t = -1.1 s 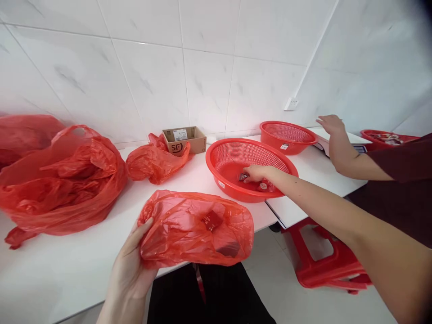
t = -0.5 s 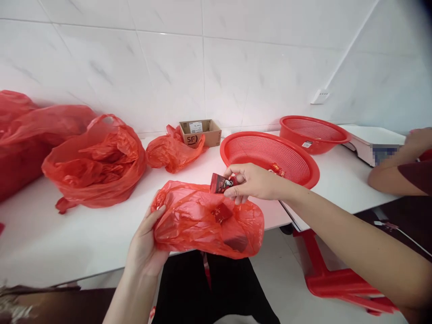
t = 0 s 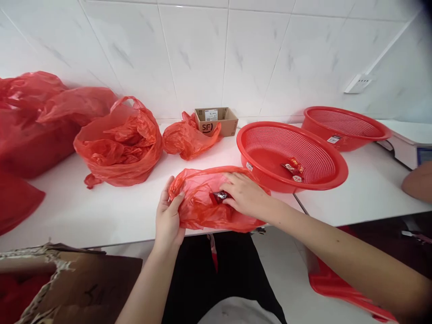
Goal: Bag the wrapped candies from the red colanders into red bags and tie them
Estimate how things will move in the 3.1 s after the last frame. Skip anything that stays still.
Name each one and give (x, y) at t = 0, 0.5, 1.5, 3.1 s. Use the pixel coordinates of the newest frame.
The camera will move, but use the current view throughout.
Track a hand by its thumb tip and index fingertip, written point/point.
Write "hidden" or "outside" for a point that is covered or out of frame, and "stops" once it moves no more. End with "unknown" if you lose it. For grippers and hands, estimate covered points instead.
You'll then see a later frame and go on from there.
small red plastic bag with candies: (211, 202) (205, 193) stops
dark red wrapped candy: (219, 196) (222, 176) (212, 164) (212, 159)
left hand: (185, 190)/(172, 176) (183, 189)/(172, 166) (209, 166)/(206, 173) (211, 161)/(209, 163)
right hand: (224, 199)/(220, 194) (227, 179)/(219, 171) (216, 159)/(215, 160) (215, 154)/(218, 161)

